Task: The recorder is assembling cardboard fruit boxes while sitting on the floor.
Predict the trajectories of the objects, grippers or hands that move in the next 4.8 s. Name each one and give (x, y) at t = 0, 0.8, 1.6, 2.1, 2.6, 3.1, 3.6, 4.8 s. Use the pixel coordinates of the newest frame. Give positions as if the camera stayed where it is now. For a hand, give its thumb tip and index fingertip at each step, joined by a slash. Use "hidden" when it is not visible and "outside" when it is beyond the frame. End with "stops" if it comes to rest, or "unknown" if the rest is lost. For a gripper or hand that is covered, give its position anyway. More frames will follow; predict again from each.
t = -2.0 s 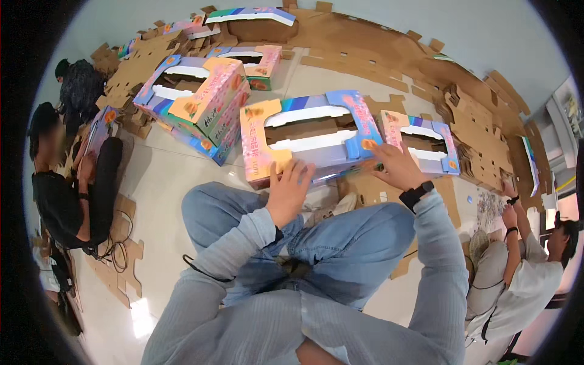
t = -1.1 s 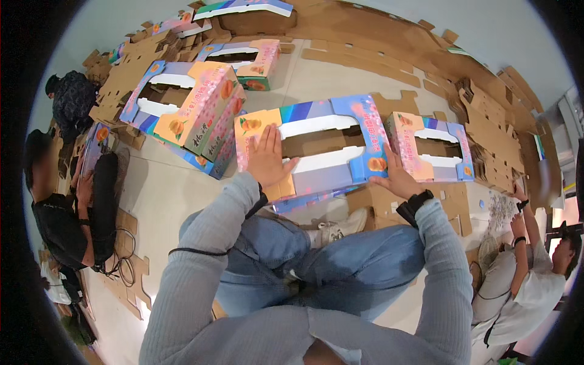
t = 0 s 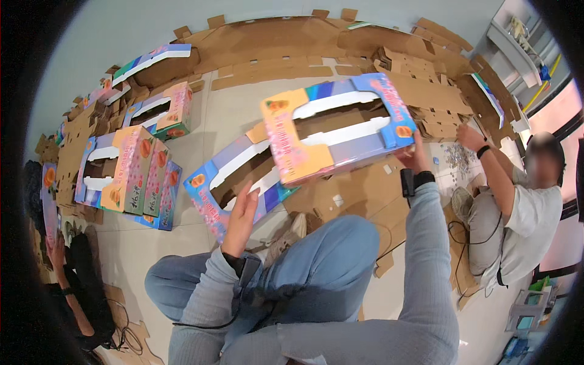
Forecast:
colorful cardboard peach box: (338, 126) (360, 122) (335, 135) (527, 188) stops
colorful cardboard peach box: (49, 196) (49, 196) (49, 196) (72, 183) (86, 195) (172, 228) (208, 206) (197, 223)
left hand: (253, 196)/(251, 184) (257, 225)/(244, 191) (147, 196)/(118, 162) (99, 204)/(89, 162) (121, 210)/(105, 165) (259, 228)/(246, 186) (288, 211)/(268, 174) (267, 243)/(254, 213)
right hand: (420, 130)/(404, 129) (369, 147)/(380, 133) (329, 174)/(333, 141) (259, 238)/(252, 209) (270, 252)/(264, 227) (277, 235)/(294, 199) (445, 280)/(430, 218) outside/(367, 360)

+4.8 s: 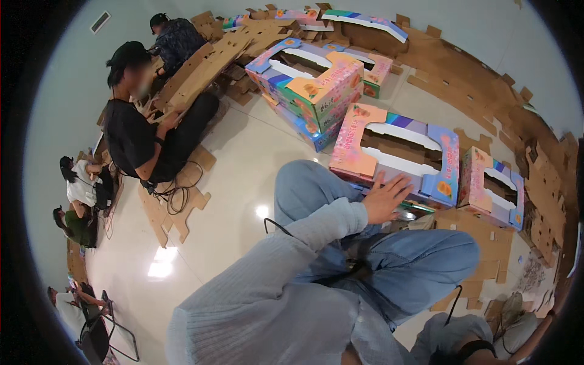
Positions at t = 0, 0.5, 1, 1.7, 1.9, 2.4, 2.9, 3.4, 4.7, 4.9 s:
colorful cardboard peach box: (398, 153) (398, 153) (404, 155) (400, 154) (400, 155) (405, 153) (438, 143) (430, 155) (432, 158) (433, 161)
left hand: (398, 215)/(412, 186) (396, 216)/(409, 187) (387, 213)/(399, 185) (366, 177)/(376, 145) (364, 181)/(374, 149) (367, 183)/(381, 153) (400, 204)/(404, 164) (457, 189)/(464, 175) (456, 177)/(459, 172) (459, 185)/(460, 171)
right hand: (464, 313)/(518, 259) (476, 309)/(512, 248) (471, 222)/(458, 208) (407, 190)/(398, 187) (387, 194)/(376, 197) (426, 196)/(420, 196) (479, 181)/(479, 177) (471, 192)/(479, 176) (452, 194)/(475, 185) (459, 198)/(476, 186)

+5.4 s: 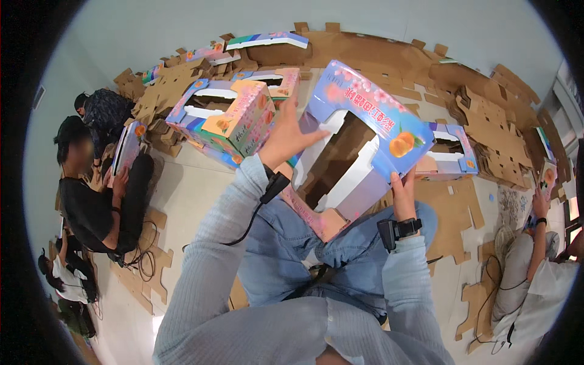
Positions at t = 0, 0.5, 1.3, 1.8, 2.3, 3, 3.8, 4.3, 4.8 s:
colorful cardboard peach box: (345, 151) (352, 141) (329, 151) (327, 145) (345, 150) (363, 150) (381, 215) stops
left hand: (321, 129)/(297, 92) (341, 126)/(323, 81) (325, 162)/(353, 156) (323, 149)/(335, 148) (369, 193)/(361, 169) (356, 225)/(352, 194) (330, 259)/(344, 237) (410, 262)/(418, 213) (405, 254)/(410, 228)
right hand: (390, 172)/(406, 151) (391, 177)/(407, 156) (390, 168)/(376, 166) (385, 174)/(374, 164) (390, 220)/(413, 190) (363, 232)/(382, 203) (409, 260)/(425, 245) (405, 261)/(418, 250) (411, 267)/(421, 251)

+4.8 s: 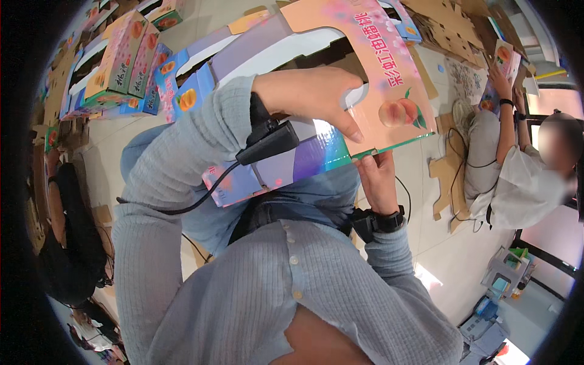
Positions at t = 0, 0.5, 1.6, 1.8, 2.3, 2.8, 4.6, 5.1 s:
colorful cardboard peach box: (306, 96) (301, 77) (271, 81) (261, 91) (261, 102) (237, 86) outside (427, 53)
left hand: (352, 138)/(350, 102) (358, 145)/(368, 137) (354, 144)/(351, 115) (356, 147)/(342, 117) (312, 185)/(294, 112) (279, 194)/(277, 128) (318, 152)/(348, 133) (224, 125)/(226, 89)
right hand: (366, 152)/(372, 128) (360, 162)/(362, 139) (367, 154)/(362, 137) (365, 156)/(359, 139) (367, 150)/(366, 133) (386, 149)/(370, 130) (442, 96)/(410, 74) (446, 98)/(430, 95)

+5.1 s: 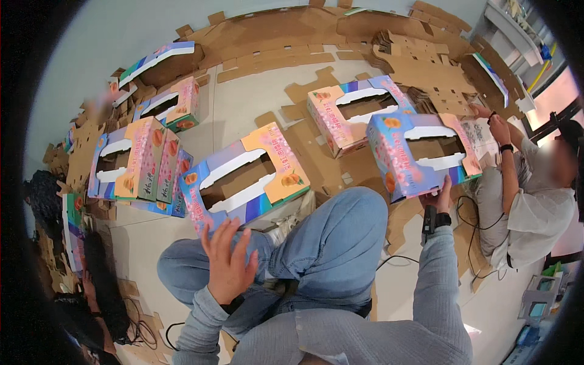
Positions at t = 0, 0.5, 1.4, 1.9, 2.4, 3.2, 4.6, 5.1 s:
colorful cardboard peach box: (422, 153) (411, 165) (500, 161) stops
colorful cardboard peach box: (126, 160) (126, 160) (123, 160) (131, 174) (147, 214) (271, 273) (252, 291) (262, 288)
left hand: (250, 254)/(249, 233) (222, 238)/(215, 211) (131, 199)/(124, 165) (165, 194)/(146, 158) (227, 272)/(193, 212) (332, 311)/(324, 281) (305, 313)/(311, 281) (286, 267)/(304, 261)
right hand: (449, 177)/(434, 177) (439, 195)/(423, 190) (431, 197)/(439, 192) (373, 223)/(384, 190) (296, 269)/(299, 220) (379, 291)/(378, 254) (328, 271)/(297, 226) (330, 265)/(294, 221)

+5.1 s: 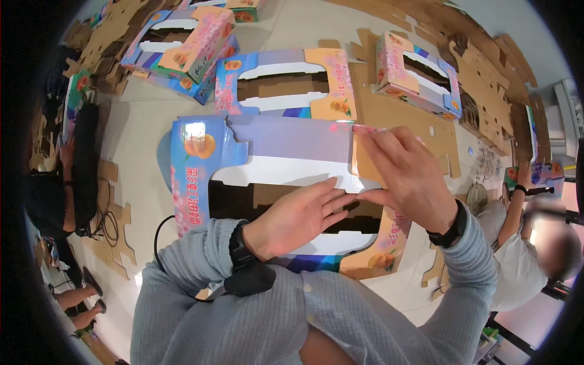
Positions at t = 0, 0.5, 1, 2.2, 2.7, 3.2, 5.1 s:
colorful cardboard peach box: (290, 196) (294, 168) (315, 153) (322, 165) (321, 166) (319, 151) (364, 141)
left hand: (329, 181)/(349, 183) (348, 174)/(360, 168) (348, 195)/(363, 171) (352, 208)/(352, 200) (356, 212)/(357, 204) (353, 218)/(362, 212) (406, 99)/(415, 100)
right hand: (375, 196)/(371, 133) (414, 179)/(420, 139) (373, 223)/(375, 170) (363, 222)/(373, 185) (367, 223)/(369, 185) (365, 228)/(373, 182) (453, 186)/(477, 135)

